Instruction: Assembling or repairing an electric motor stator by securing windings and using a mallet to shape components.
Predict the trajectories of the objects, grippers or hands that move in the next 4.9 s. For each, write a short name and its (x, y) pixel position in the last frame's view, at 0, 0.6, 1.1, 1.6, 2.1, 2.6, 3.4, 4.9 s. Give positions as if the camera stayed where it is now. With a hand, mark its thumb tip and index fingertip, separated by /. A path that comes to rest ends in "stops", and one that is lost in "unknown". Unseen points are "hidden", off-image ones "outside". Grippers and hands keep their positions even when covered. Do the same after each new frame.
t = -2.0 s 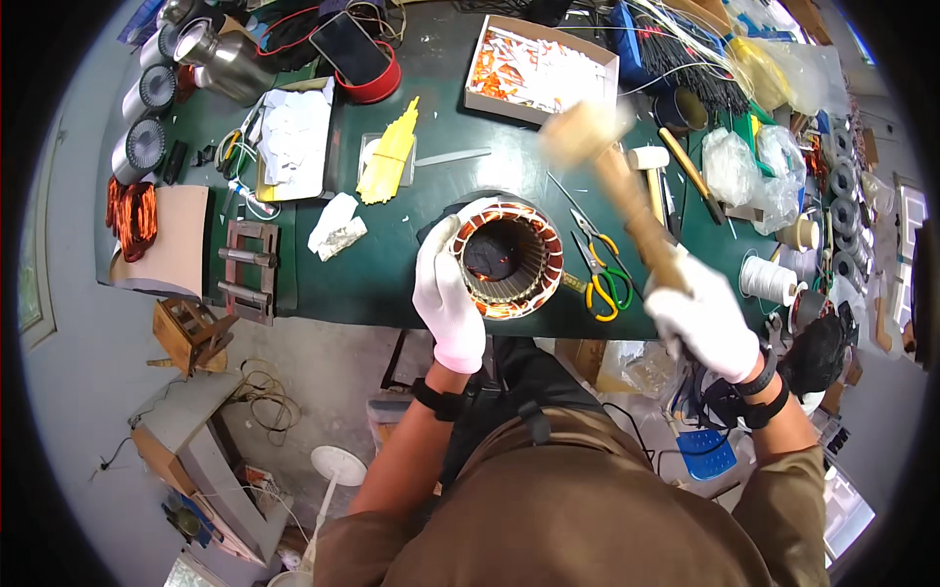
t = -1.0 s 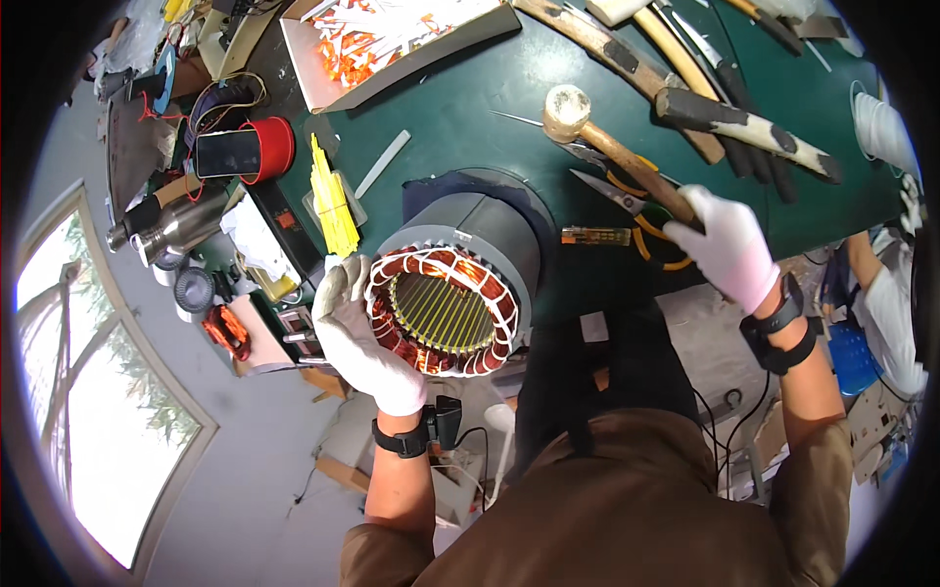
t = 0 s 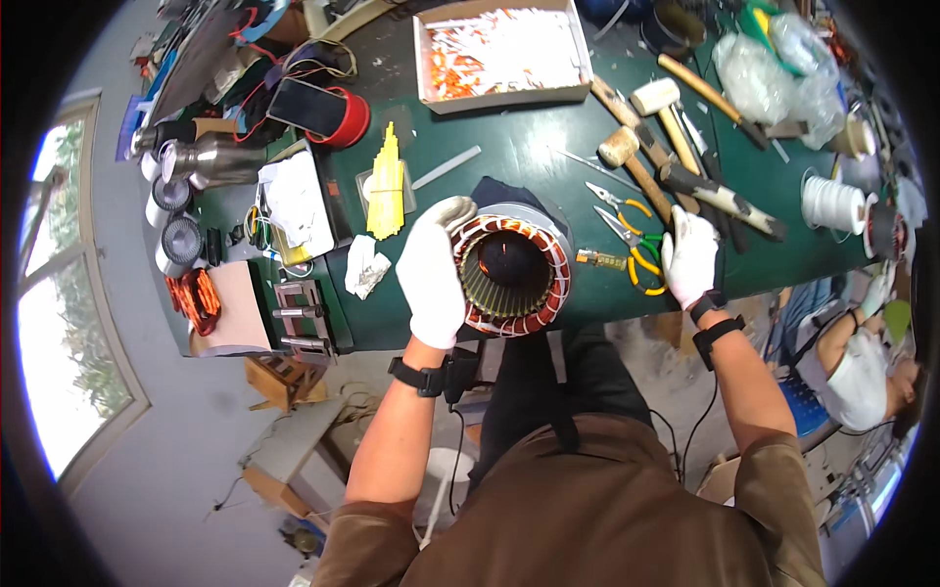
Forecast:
motor stator with copper windings: (511, 269) (514, 263) (501, 265) (484, 267) (502, 264) (465, 266) (498, 272) (488, 252)
beige cylindrical shaping plug: (855, 136) (855, 136) (855, 136) (855, 136) (859, 136) (842, 138) (723, 248) (510, 288)
left hand: (435, 225)/(453, 204) (481, 278)/(459, 264) (459, 275)/(442, 263) (431, 282)/(415, 265) (450, 288)/(412, 258) (405, 282)/(393, 283) (458, 262)/(453, 245) (593, 376)/(596, 332)
right hand: (667, 237)/(675, 207) (549, 259)/(576, 244) (529, 273)/(555, 243) (678, 256)/(678, 244) (858, 146)/(860, 146) (843, 135)/(853, 131) (739, 282)/(749, 214) (514, 332)/(544, 308)

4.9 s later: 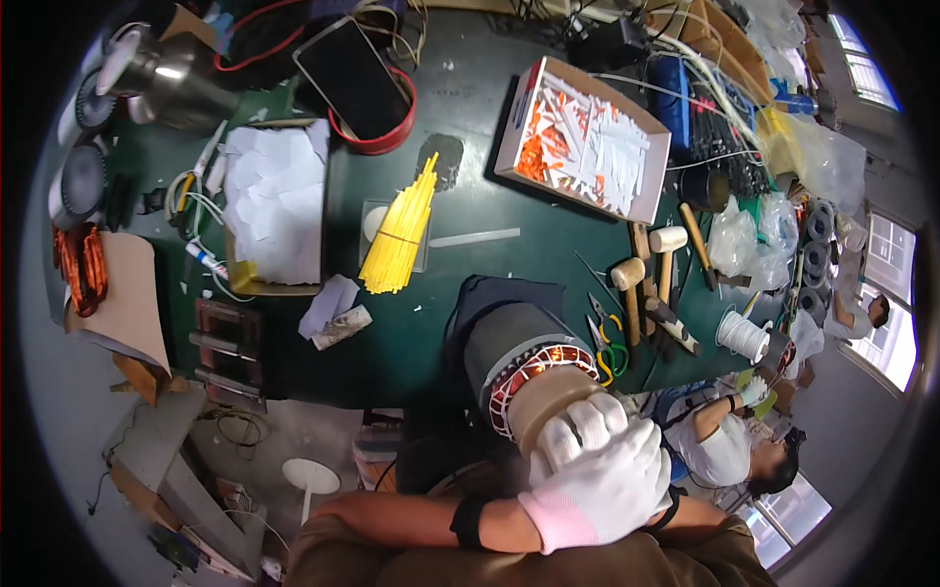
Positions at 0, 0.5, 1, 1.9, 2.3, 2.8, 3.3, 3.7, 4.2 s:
motor stator with copper windings: (529, 362) (523, 369) (525, 369) (526, 369) (533, 357) (577, 364) (581, 368) (579, 372) (568, 358)
black and cream flat beater stick: (673, 326) (673, 326) (673, 326) (673, 326) (673, 326) (662, 322) (614, 314) (529, 348) (584, 245)
left hand: (646, 489)/(647, 461) (635, 498)/(627, 468) (633, 492)/(618, 459) (633, 509)/(611, 472) (632, 500)/(623, 466) (572, 435)/(592, 412) (563, 438)/(578, 424) (569, 435)/(583, 422) (556, 445)/(572, 435)
right hand: (545, 440)/(564, 418) (552, 459)/(566, 438) (548, 445)/(561, 422) (531, 458)/(541, 435) (510, 469)/(516, 443) (681, 347)/(696, 322) (635, 382)/(639, 368) (590, 396)/(590, 377) (611, 362)/(609, 347)

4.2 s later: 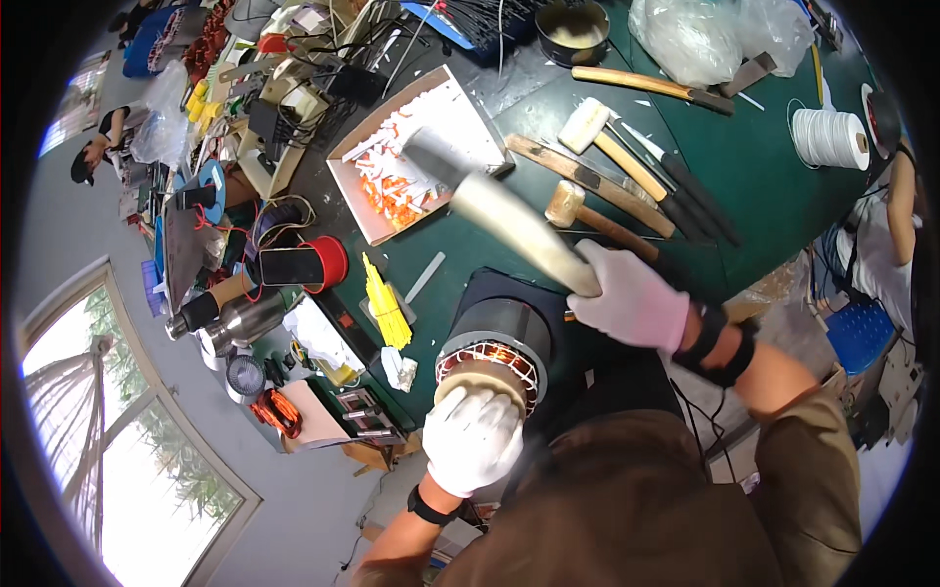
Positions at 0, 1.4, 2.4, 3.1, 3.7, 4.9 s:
motor stator with copper windings: (495, 345) (489, 354) (489, 363) (494, 347) stops
black and cream flat beater stick: (502, 214) (498, 341) (488, 326) (503, 284) (491, 303) (489, 350)
left hand: (513, 427)/(516, 417) (510, 434)/(512, 415) (505, 447)/(508, 426) (509, 431)/(511, 414) (500, 417)/(502, 403) (508, 445)/(511, 429)
right hand: (574, 318)/(578, 298) (576, 368)/(580, 345) (575, 342)/(572, 318) (595, 330)/(595, 304) (585, 333)/(580, 306) (579, 366)/(574, 349)

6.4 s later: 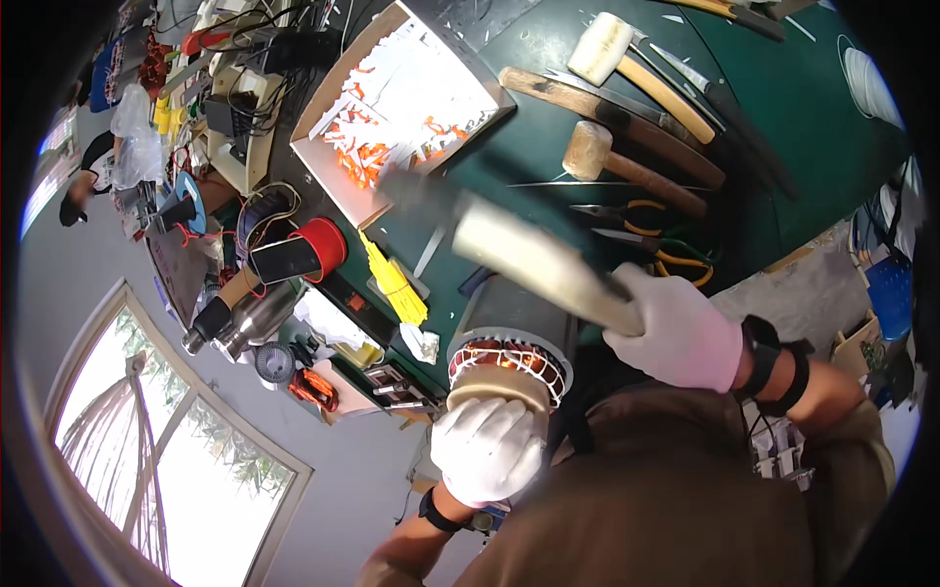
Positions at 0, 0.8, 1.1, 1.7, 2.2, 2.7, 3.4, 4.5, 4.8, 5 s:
beige cylindrical shaping plug: (499, 389) (498, 390) (499, 385) (518, 396) (449, 465) (460, 382) (449, 389) stops
black and cream flat beater stick: (511, 247) (477, 252) (529, 263) (547, 307) (497, 352) (544, 318) (651, 259) (769, 161) stops
scissors with yellow and green handles: (665, 252) (665, 252) (665, 252) (665, 252) (665, 252) (665, 252) (665, 252) (669, 288) (610, 384) (600, 397)
left hand: (530, 437)/(528, 421) (530, 441)/(525, 425) (528, 439)/(531, 429) (546, 423)/(518, 398) (476, 479)/(408, 477) (483, 391)/(447, 376) (488, 407)/(479, 398) (559, 367)/(554, 367) (561, 368)/(560, 360) (564, 371)/(563, 358)
right hand: (610, 344)/(611, 311) (596, 328)/(590, 303) (616, 330)/(621, 297) (648, 360)/(666, 321) (602, 422)/(614, 392) (618, 377)/(631, 363) (665, 332)/(690, 319) (672, 313)/(666, 274) (619, 395)/(602, 354) (601, 411)/(596, 369)

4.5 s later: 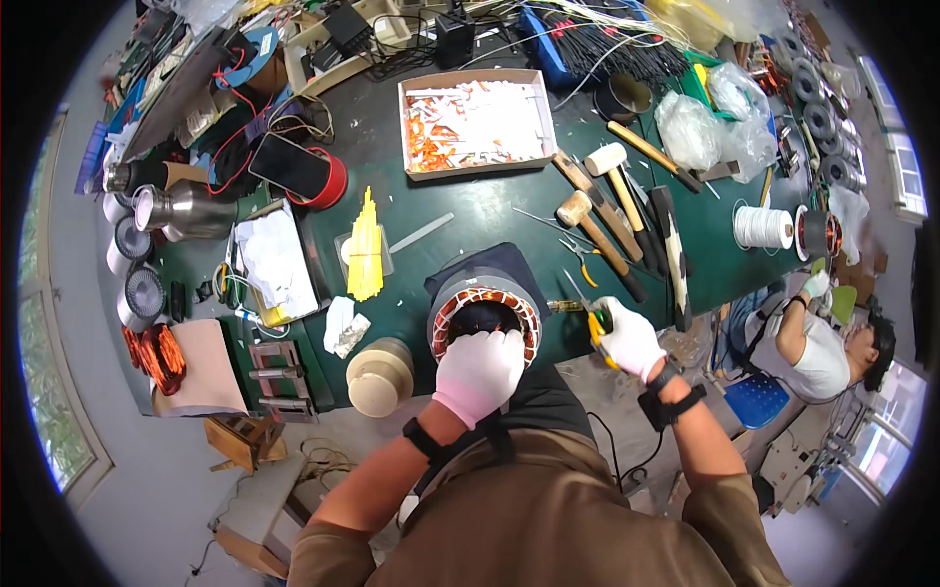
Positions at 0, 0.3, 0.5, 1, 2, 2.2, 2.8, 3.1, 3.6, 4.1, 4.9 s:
scissors with yellow and green handles: (595, 320) (573, 353) (573, 353) (582, 341) (584, 348) (587, 332) (586, 306) (588, 318) (561, 318) (563, 324) (596, 308)
left hand: (513, 354)/(508, 354) (515, 354)/(515, 348) (517, 358)/(517, 347) (511, 357)/(510, 351) (495, 346)/(486, 343) (516, 352)/(519, 339) (512, 351)/(518, 331) (502, 347)/(513, 330) (492, 356)/(502, 335) (491, 356)/(494, 340) (406, 374)/(412, 363)
right hand: (596, 337)/(595, 309) (579, 363)/(570, 326) (574, 365)/(570, 331) (573, 366)/(576, 324) (568, 358)/(579, 320) (575, 355)/(583, 307) (579, 327)/(567, 289) (584, 340)/(572, 307) (563, 343)/(559, 305) (556, 338)/(559, 310) (596, 324)/(606, 304)

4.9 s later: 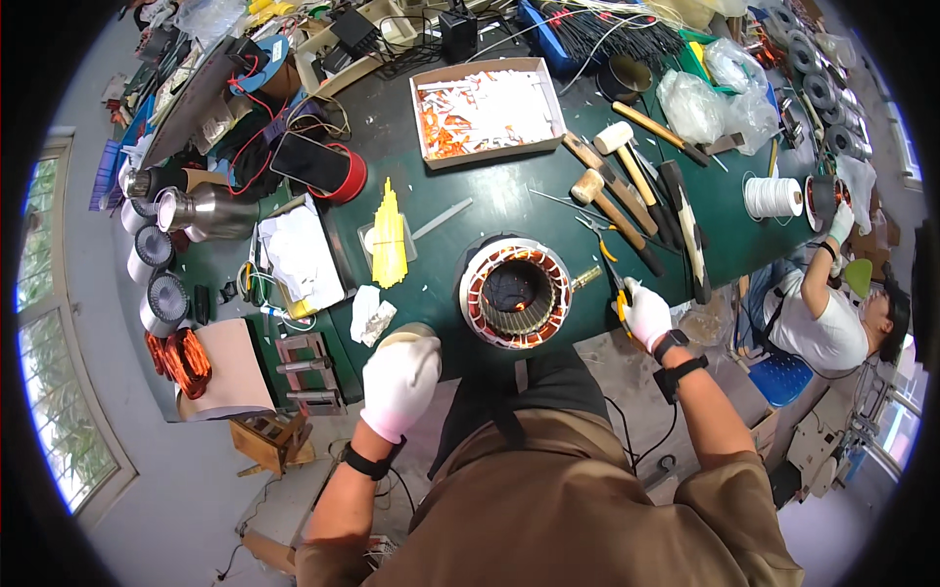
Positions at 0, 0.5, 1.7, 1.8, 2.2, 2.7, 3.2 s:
brown wooden mallet: (611, 210) (611, 210) (571, 285) (561, 290) (579, 285) (621, 246) (619, 222)
left hand: (433, 354)/(438, 342) (463, 357)/(465, 333) (539, 334)/(531, 328) (540, 335)/(530, 330) (535, 336)/(525, 335) (433, 372)/(408, 330) (419, 373)/(393, 335)
right hand: (616, 301)/(625, 281) (623, 289)/(629, 260) (624, 316)/(631, 306) (613, 324)/(623, 312) (601, 339)/(613, 329) (637, 296)/(646, 277) (624, 335)/(632, 315)

